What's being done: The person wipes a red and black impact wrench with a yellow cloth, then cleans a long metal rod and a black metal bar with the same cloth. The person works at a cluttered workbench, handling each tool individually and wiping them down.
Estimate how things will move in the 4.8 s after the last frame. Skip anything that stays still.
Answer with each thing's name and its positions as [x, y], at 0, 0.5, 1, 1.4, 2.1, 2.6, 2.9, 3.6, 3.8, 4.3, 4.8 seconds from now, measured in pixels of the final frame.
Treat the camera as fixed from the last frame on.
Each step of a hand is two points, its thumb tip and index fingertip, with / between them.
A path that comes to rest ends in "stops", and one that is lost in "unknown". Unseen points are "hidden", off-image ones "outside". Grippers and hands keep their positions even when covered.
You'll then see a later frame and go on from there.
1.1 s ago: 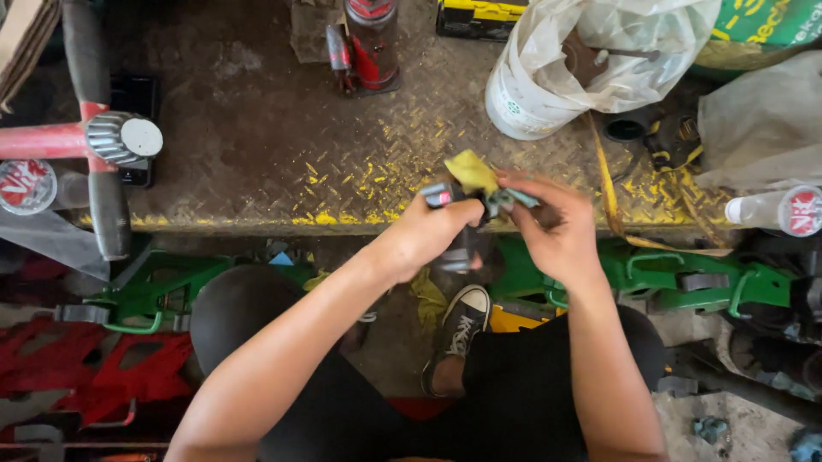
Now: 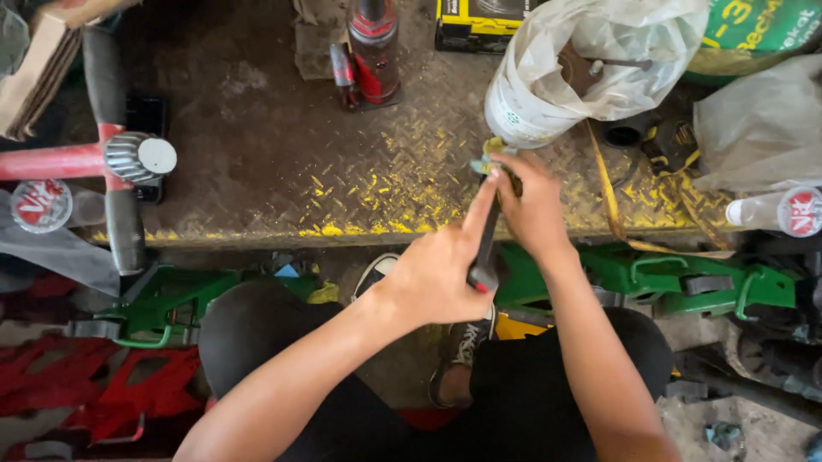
black toothed metal bar with red dot: [488, 234] [478, 227] [482, 222] [490, 211] [530, 245] [514, 238] [479, 239] [452, 218] [450, 221] [459, 221] [457, 224]
yellow and blue cloth: [489, 158] [494, 193] [477, 161] [487, 157] [652, 213] [586, 173] [473, 209] [459, 220] [460, 221] [472, 219] [479, 212]
left hand: [481, 285]/[481, 173] [478, 263]/[462, 156] [483, 261]/[482, 177] [489, 267]/[489, 244] [462, 263]/[492, 240] [480, 298]/[503, 269] [469, 277]/[486, 254] [457, 237]/[459, 194] [465, 236]/[462, 190] [461, 241]/[464, 186] [457, 241]/[455, 171]
right hand: [497, 173]/[494, 155] [490, 193]/[483, 178] [502, 165]/[497, 156] [516, 154]/[511, 149] [690, 170]/[657, 191] [609, 153]/[598, 161] [516, 209]/[487, 195] [476, 212]/[464, 196] [473, 218]/[460, 196] [455, 268]/[466, 183] [478, 288]/[491, 182]

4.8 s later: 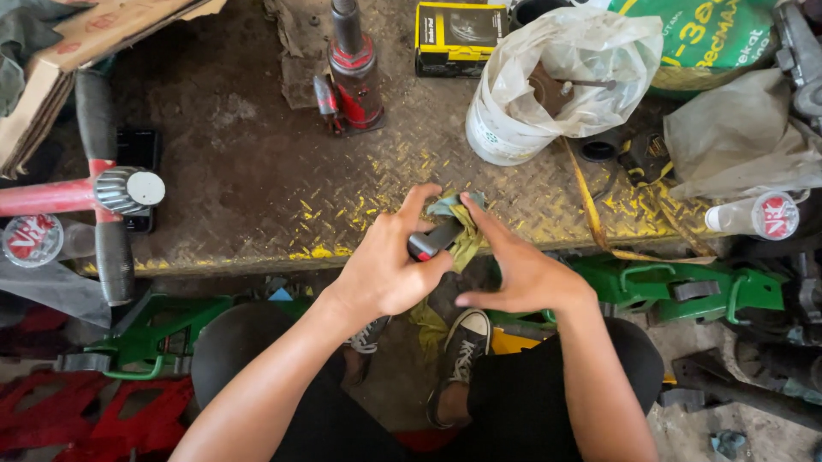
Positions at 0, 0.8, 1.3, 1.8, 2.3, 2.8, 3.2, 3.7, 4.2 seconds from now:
black toothed metal bar with red dot: [439, 237] [428, 232] [420, 224] [426, 231] [435, 230] [429, 236] [429, 203] [511, 212] [558, 239]
yellow and blue cloth: [462, 226] [456, 226] [445, 246] [466, 206] [479, 211] [456, 215] [473, 201] [560, 238] [574, 218]
left hand: [439, 254]/[435, 189] [446, 245]/[431, 180] [456, 212]/[405, 155] [462, 217]/[407, 155] [468, 220]/[411, 154] [467, 225]/[417, 153] [457, 192]/[444, 188] [509, 229]/[517, 188] [524, 261]/[533, 210]
right hand: [466, 299]/[472, 197] [440, 266]/[452, 196] [459, 229]/[446, 204] [495, 198]/[475, 187] [497, 200]/[493, 181] [468, 204]/[450, 203] [482, 193]/[476, 183] [536, 208]/[535, 197] [629, 202]/[607, 196]

